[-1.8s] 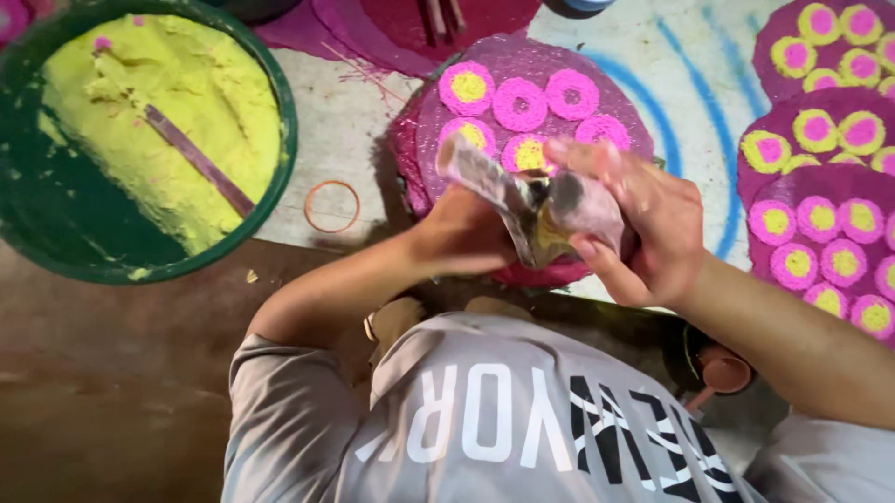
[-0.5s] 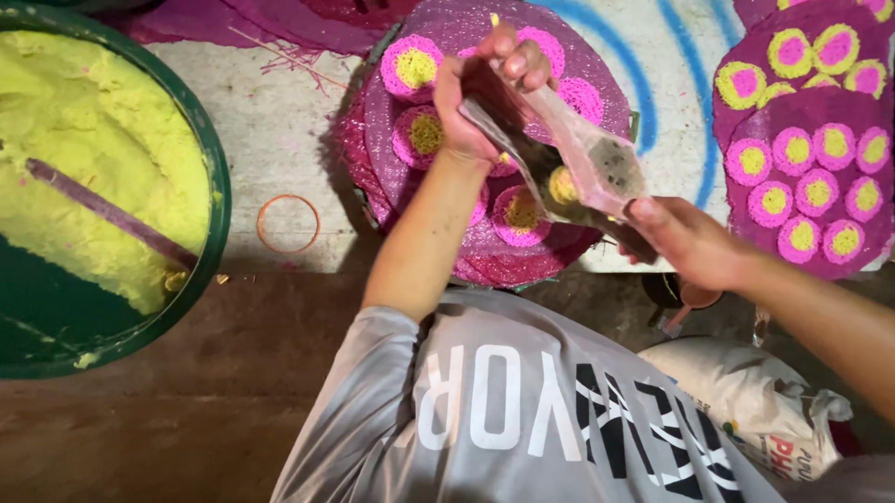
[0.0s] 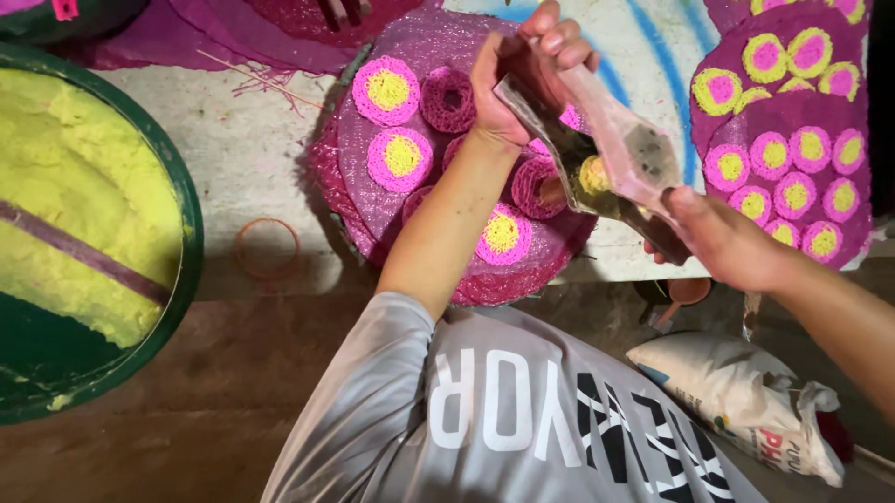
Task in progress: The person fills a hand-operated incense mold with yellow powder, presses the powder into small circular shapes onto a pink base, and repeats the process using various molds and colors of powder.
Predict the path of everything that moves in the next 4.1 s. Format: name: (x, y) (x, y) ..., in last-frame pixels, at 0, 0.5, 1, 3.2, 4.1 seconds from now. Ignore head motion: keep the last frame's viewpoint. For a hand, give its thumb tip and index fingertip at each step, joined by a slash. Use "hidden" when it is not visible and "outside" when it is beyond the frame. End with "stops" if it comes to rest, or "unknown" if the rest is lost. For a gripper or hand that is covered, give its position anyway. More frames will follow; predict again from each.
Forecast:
wooden hand press with brass barrel and yellow dough: (601, 156) (593, 139) (594, 109) outside (289, 32)
left hand: (502, 28)/(540, 29) outside/(558, 8) outside outside (391, 215)/(397, 195)
right hand: (684, 191)/(651, 232) (664, 182)/(633, 219) (664, 139)/(639, 191) (496, 62)/(478, 70) (399, 25)/outside

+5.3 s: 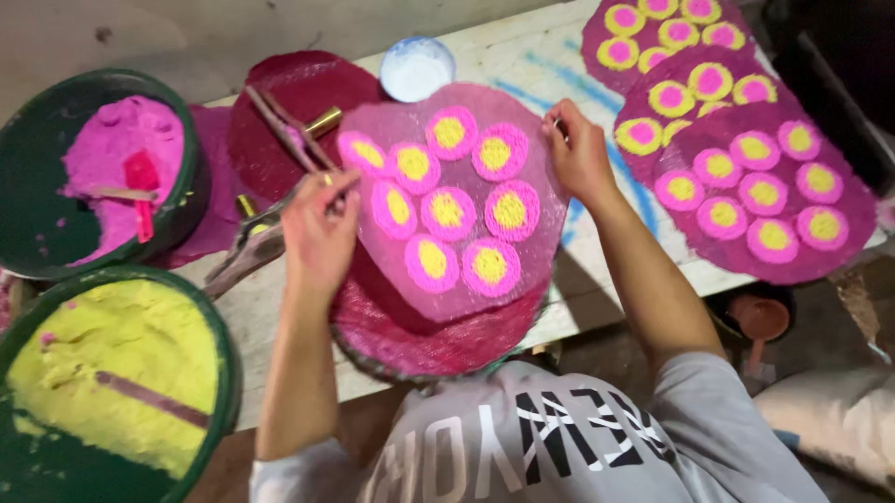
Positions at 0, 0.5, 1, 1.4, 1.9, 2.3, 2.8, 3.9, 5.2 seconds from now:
wooden hand press with brass barrel and yellow dough: (260, 240) (260, 240) (260, 240) (260, 240) (298, 205) (309, 194) (461, 96) (411, 225) (556, 165)
pink mesh sheet with pink and yellow rounds: (447, 210) (623, 33) (619, 41) (602, 41) stops
thin orange ring: hidden (305, 335) (305, 335) (305, 335) (305, 335) (311, 345) (373, 246) (363, 263) (364, 256)
left hand: (352, 198)/(355, 172) (546, 24)/(547, 2) (541, 34)/(539, 22) (385, 174)/(368, 149) (329, 367)/(308, 354) (316, 363)/(315, 363) (371, 280)/(369, 269) (252, 242)/(283, 240) (384, 271)/(379, 253)
right hand: (548, 128)/(553, 125) outside outside (525, 65)/(523, 54) (325, 194)/(300, 172) (324, 192)/(301, 157) (476, 149)/(462, 150) (393, 212)/(447, 224) (569, 202)/(537, 232)

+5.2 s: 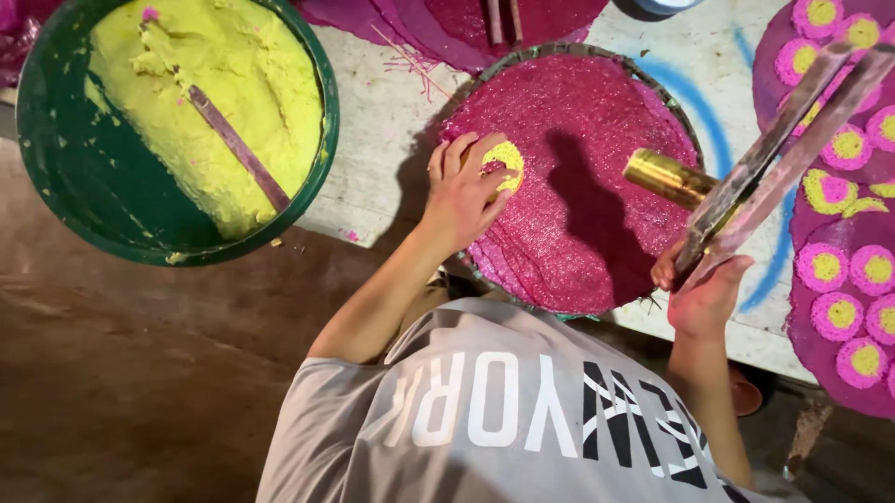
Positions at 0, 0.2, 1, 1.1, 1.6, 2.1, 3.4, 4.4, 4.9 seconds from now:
wooden hand press with brass barrel and yellow dough: (738, 203) (749, 210) (761, 221) (763, 222) (779, 225) (779, 221) (784, 222) (340, 456) outside
thin orange ring: (496, 168) (496, 169) (500, 170) (499, 170) (493, 169) (494, 175) (495, 178) (569, 183) (608, 186)
left hand: (506, 196)/(514, 175) (509, 188)/(523, 153) (529, 160)/(508, 138) (527, 156)/(512, 146) (499, 153)/(495, 141) (521, 151)/(520, 154) (507, 218)/(491, 145) (426, 370)/(434, 337) (102, 387)/(143, 357)
right hand: (759, 265)/(678, 259) (763, 274)/(685, 265) (761, 276)/(692, 255) (761, 278)/(694, 253) (773, 278)/(705, 252) (776, 277)/(712, 241) (780, 273)/(711, 243) (474, 379)/(470, 304) (248, 333)/(296, 304)

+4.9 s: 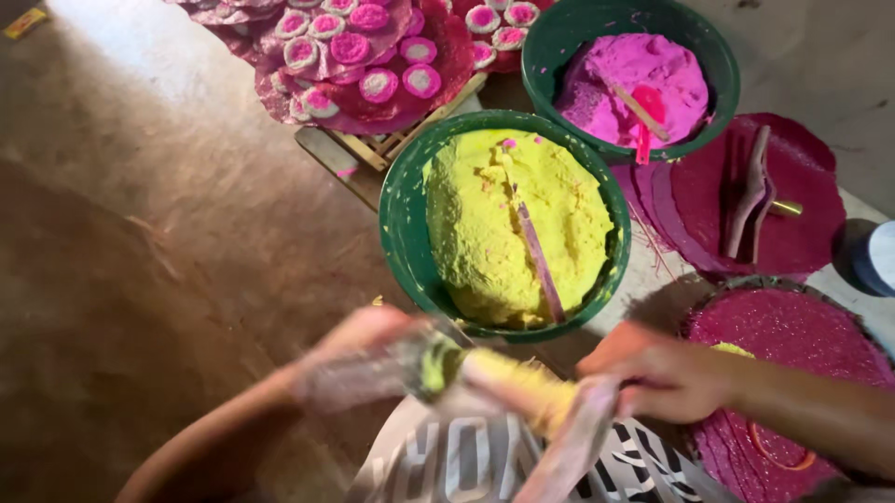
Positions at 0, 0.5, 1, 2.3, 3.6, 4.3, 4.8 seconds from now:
wooden hand press with brass barrel and yellow dough: (461, 374) (402, 169) (384, 143) (386, 150) (380, 147) (346, 122) (460, 194)
long wooden-handled spatula: (538, 260) (538, 260) (554, 197) (544, 210) (550, 181) (571, 191) (576, 184)
left hand: (431, 379)/(448, 368) (423, 209)/(418, 195) (402, 167)/(384, 134) (407, 177)/(387, 141) (402, 177)/(376, 143) (372, 134)/(339, 99) (473, 215)/(475, 170)
right hand: (621, 411)/(617, 400) (516, 211)/(547, 192) (556, 211)/(556, 215) (506, 144)/(502, 133) (545, 173)/(537, 152) (543, 200)/(531, 184) (510, 202)/(508, 200)

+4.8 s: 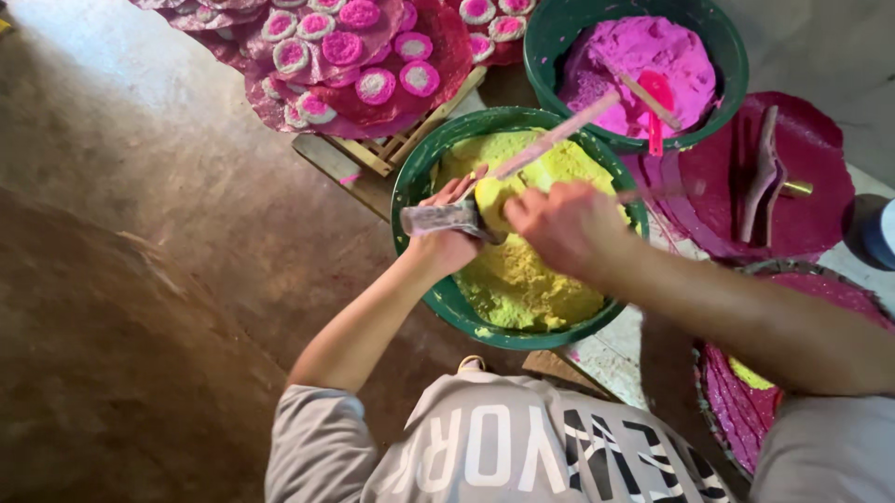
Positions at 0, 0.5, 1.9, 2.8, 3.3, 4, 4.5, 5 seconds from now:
wooden hand press with brass barrel and yellow dough: (478, 207) (461, 209) (462, 213) (469, 162) (462, 141) (766, 393) (797, 406) (846, 406)
thin orange ring: (788, 403) (788, 403) (788, 403) (788, 403) (788, 403) (788, 403) (788, 403) (743, 391)
long wooden-handled spatula: (608, 198) (676, 170) (602, 218) (545, 236) (561, 241) stops
left hand: (492, 227)/(493, 181) (485, 219)/(477, 176) (487, 231)/(482, 173) (475, 179)/(476, 148) (482, 194)/(481, 164) (736, 408)/(748, 383) (720, 391)/(735, 332) (684, 385)/(703, 348)
right hand: (536, 218)/(534, 216) (588, 193)/(586, 196) (524, 229)/(518, 218) (532, 232)/(523, 203) (598, 212)/(595, 166) (850, 450)/outside outside/(801, 451) outside/(815, 443)

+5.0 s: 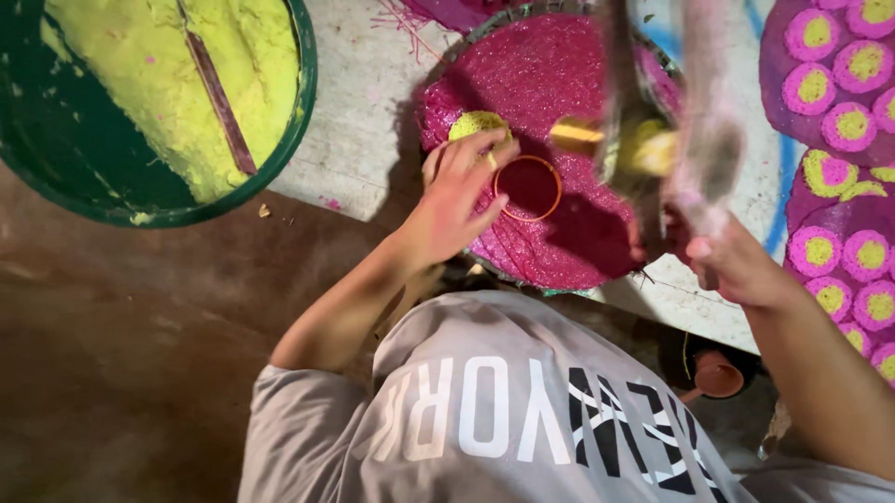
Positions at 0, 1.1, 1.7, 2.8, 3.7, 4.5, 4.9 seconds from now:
wooden hand press with brass barrel and yellow dough: (657, 151) (588, 154) (583, 172) (777, 221) (742, 189) (550, 58) (574, 50)
thin orange ring: (527, 189) (540, 183) (540, 183) (544, 195) (531, 90) (527, 99) (527, 99)
left hand: (506, 199)/(513, 150) (485, 48)/(502, 68) (485, 64)/(503, 76) (548, 236)/(577, 183) (535, 109)/(529, 24) outside outside
right hand: (707, 244)/(644, 202) (644, 175)/(649, 218) (648, 192)/(655, 256) (844, 294)/(709, 252) (801, 252)/(696, 239) (600, 72)/(612, 136) (616, 66)/(637, 104)

